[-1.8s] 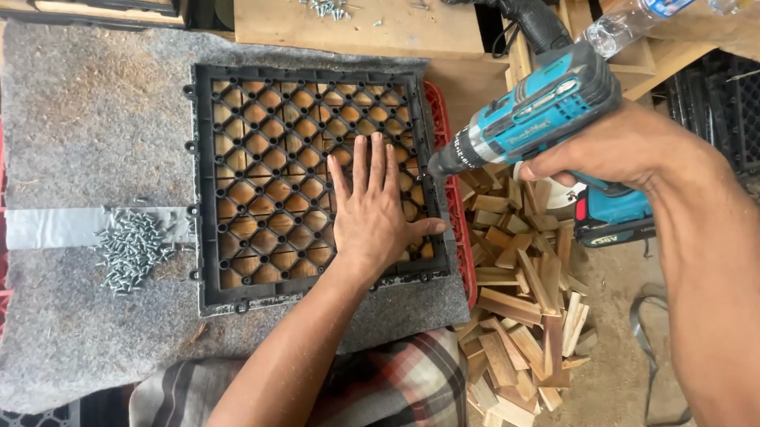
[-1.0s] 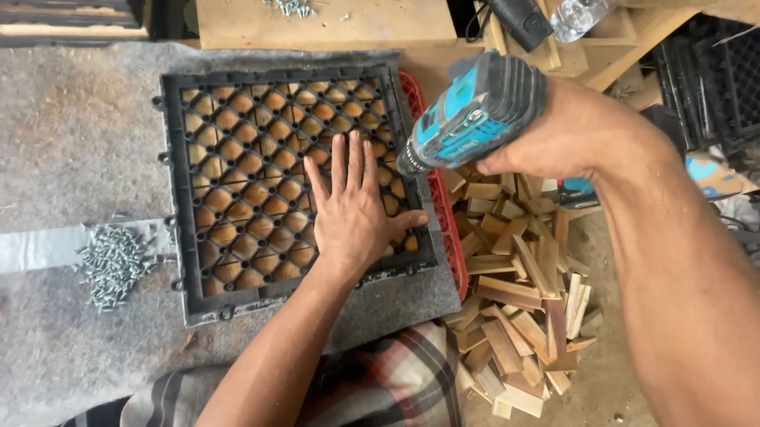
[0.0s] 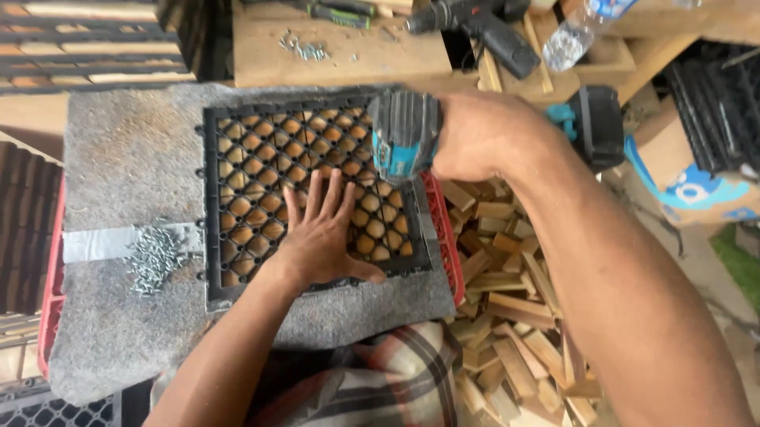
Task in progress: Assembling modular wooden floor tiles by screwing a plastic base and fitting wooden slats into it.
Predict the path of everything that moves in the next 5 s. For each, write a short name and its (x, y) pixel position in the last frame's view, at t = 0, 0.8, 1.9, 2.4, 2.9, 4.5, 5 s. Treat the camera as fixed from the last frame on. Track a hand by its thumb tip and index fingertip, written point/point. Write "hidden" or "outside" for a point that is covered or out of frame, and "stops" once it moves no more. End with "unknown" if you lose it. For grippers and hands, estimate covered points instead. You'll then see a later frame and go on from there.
blue cordless drill: (406, 134) (389, 135) (429, 205) (447, 226) (436, 269) (465, 265) (480, 271)
small silver screw: hidden hidden (231, 196) (285, 181) (304, 195) (295, 212) (324, 217)
left hand: (388, 287)/(351, 185) (135, 250)/(125, 237) (210, 195)/(218, 178) (269, 184)/(281, 176) (291, 196)/(308, 194) (283, 217)/(293, 204) (149, 225)/(143, 220)
right hand: (453, 163)/(440, 157) (415, 168)/(422, 160) (401, 244)/(408, 203) (412, 253)/(428, 233) (427, 277)/(404, 216) (435, 293)/(424, 288) unknown

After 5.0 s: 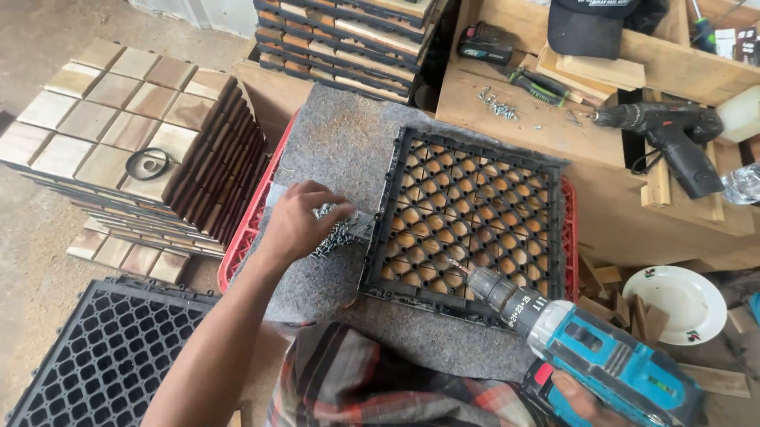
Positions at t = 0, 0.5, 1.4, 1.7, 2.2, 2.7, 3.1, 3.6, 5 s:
blue cordless drill: (623, 370) (628, 380) (658, 401) (673, 354) (644, 249) (654, 237) (650, 243) (655, 267) (623, 212)
small silver screw: (481, 256) (483, 264) (505, 270) (528, 261) (522, 239) (524, 234) (518, 234) (509, 247) hidden
left hand: (353, 207)/(345, 201) (335, 195)/(337, 188) (501, 259)/(502, 263) (523, 262)/(513, 267) (518, 287)/(490, 220) (514, 267)/(492, 225) (510, 259)/(493, 228) (509, 252)/(507, 246) (483, 220)/(470, 187)

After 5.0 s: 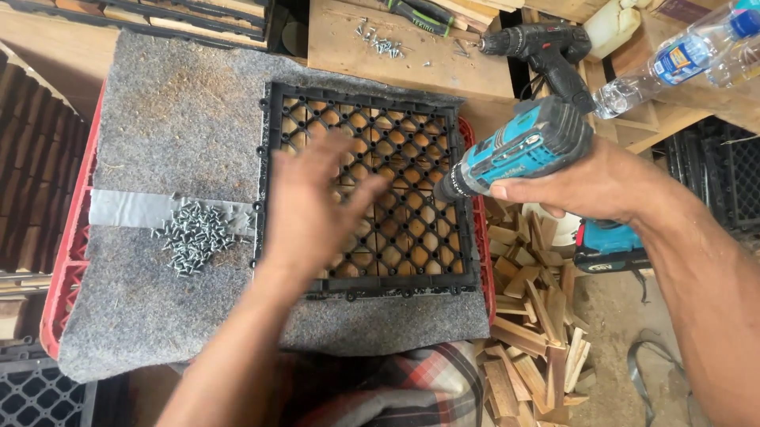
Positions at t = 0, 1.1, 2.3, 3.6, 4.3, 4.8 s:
blue cordless drill: (525, 148) (571, 225) (518, 273) (507, 159) (504, 144) (509, 221)
small silver screw: hidden hidden (355, 216) (395, 199) (400, 193) hidden
left hand: (384, 184)/(362, 145) (192, 213)/(187, 210) (337, 206)/(344, 215) (335, 199)/(338, 195) (344, 197)/(351, 192) (347, 194)/(354, 189)
right hand: (500, 196)/(496, 170) (535, 259)/(551, 226) (478, 304)/(489, 285) (498, 219)/(497, 210) (495, 200)/(484, 182) (495, 254)/(505, 207)

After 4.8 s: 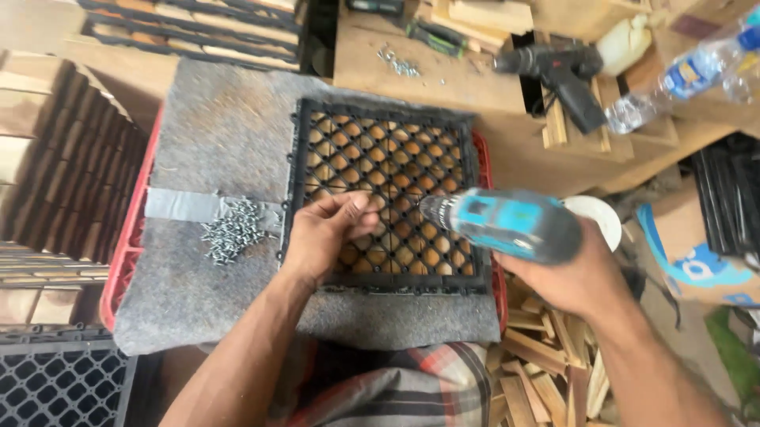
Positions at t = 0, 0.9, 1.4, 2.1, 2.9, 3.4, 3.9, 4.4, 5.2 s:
blue cordless drill: (513, 225) (514, 261) (521, 192) (490, 131) (477, 125) (460, 115) (474, 140) (536, 171) (514, 211)
small silver screw: hidden (359, 201) (391, 193) (404, 182) hidden hidden hidden hidden hidden
small silver screw: hidden hidden hidden hidden hidden hidden hidden (391, 151) (391, 167)
left hand: (364, 200)/(371, 197) (346, 194)/(364, 204) (380, 216)/(382, 220) (368, 223)/(356, 193) (241, 219)/(239, 217) (239, 212)/(233, 215) (388, 162)/(387, 156) (374, 142)/(384, 150) (380, 161)/(391, 167)
right hand: (499, 255)/(509, 212) (471, 275)/(482, 229) (507, 237)/(506, 204) (499, 186)/(502, 180) (482, 171)/(478, 166) (470, 160)/(487, 164) (462, 207)/(486, 180) (493, 213)/(500, 217) (495, 237)/(486, 172)

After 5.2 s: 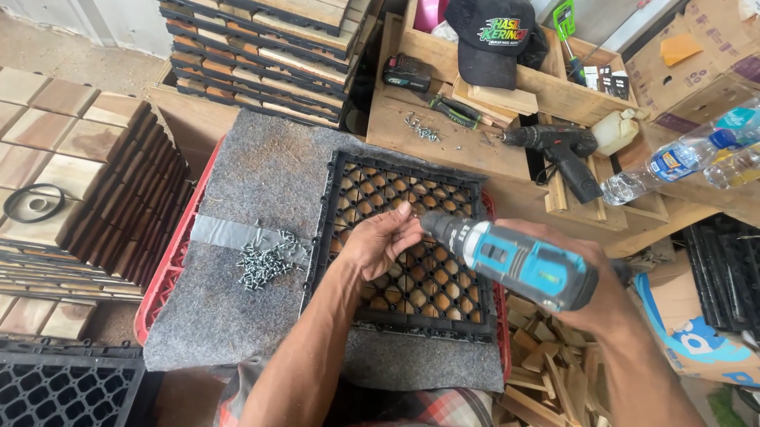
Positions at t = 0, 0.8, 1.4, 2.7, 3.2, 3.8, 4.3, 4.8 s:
blue cordless drill: (525, 263) (524, 189) (494, 173) (479, 170) (498, 181) (512, 246) (488, 271) (505, 231)
small silver screw: (414, 216) (430, 205) (424, 207) hidden hidden hidden hidden hidden
small silver screw: hidden hidden hidden hidden hidden (381, 203) (380, 205) (391, 224)
left hand: (406, 210)/(414, 216) (422, 238)/(391, 203) (423, 235)/(392, 198) (411, 126)/(407, 127) (379, 189)/(379, 184) (369, 195)/(378, 203) (372, 201)/(381, 203) (365, 203)/(361, 194)
right hand: (507, 285)/(503, 229) (498, 228)/(503, 211) (492, 216)/(488, 206) (483, 207)/(492, 194) (491, 220)/(499, 208) (465, 276)/(473, 292) (464, 287)/(473, 235) (479, 272)/(485, 270)

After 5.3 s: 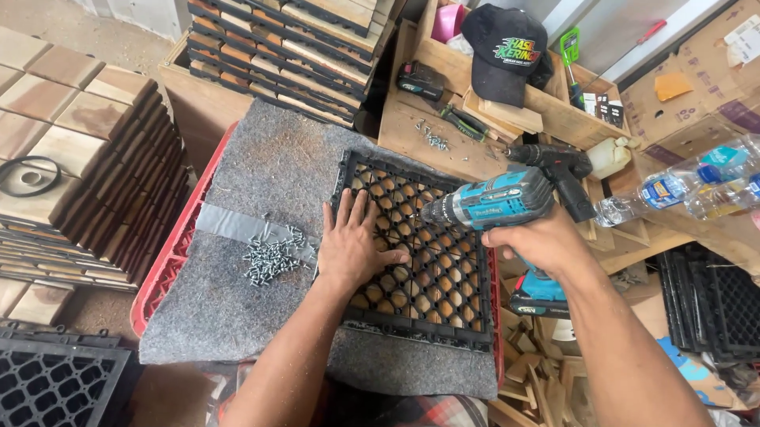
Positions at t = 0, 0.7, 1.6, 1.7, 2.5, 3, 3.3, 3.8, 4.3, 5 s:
blue cordless drill: (501, 200) (472, 172) (461, 182) (459, 187) (476, 190) (518, 273) (502, 275) (501, 289) (470, 190) (423, 167)
left hand: (410, 262)/(373, 204) (410, 261)/(375, 206) (425, 109)/(422, 112) (422, 123)/(421, 127) (373, 181)/(376, 175) (377, 216)/(378, 214) (371, 208)/(378, 218) (380, 215)/(382, 227) (349, 224)/(328, 212) (345, 197)/(342, 183)
right hand: (483, 242)/(491, 240) (471, 217)/(479, 212) (461, 216)/(464, 196) (462, 219)/(464, 197) (466, 230)/(479, 224) (476, 296)/(490, 304) (466, 295)/(472, 279) (474, 305)/(479, 256) (451, 234)/(459, 232) (413, 209)/(430, 206)

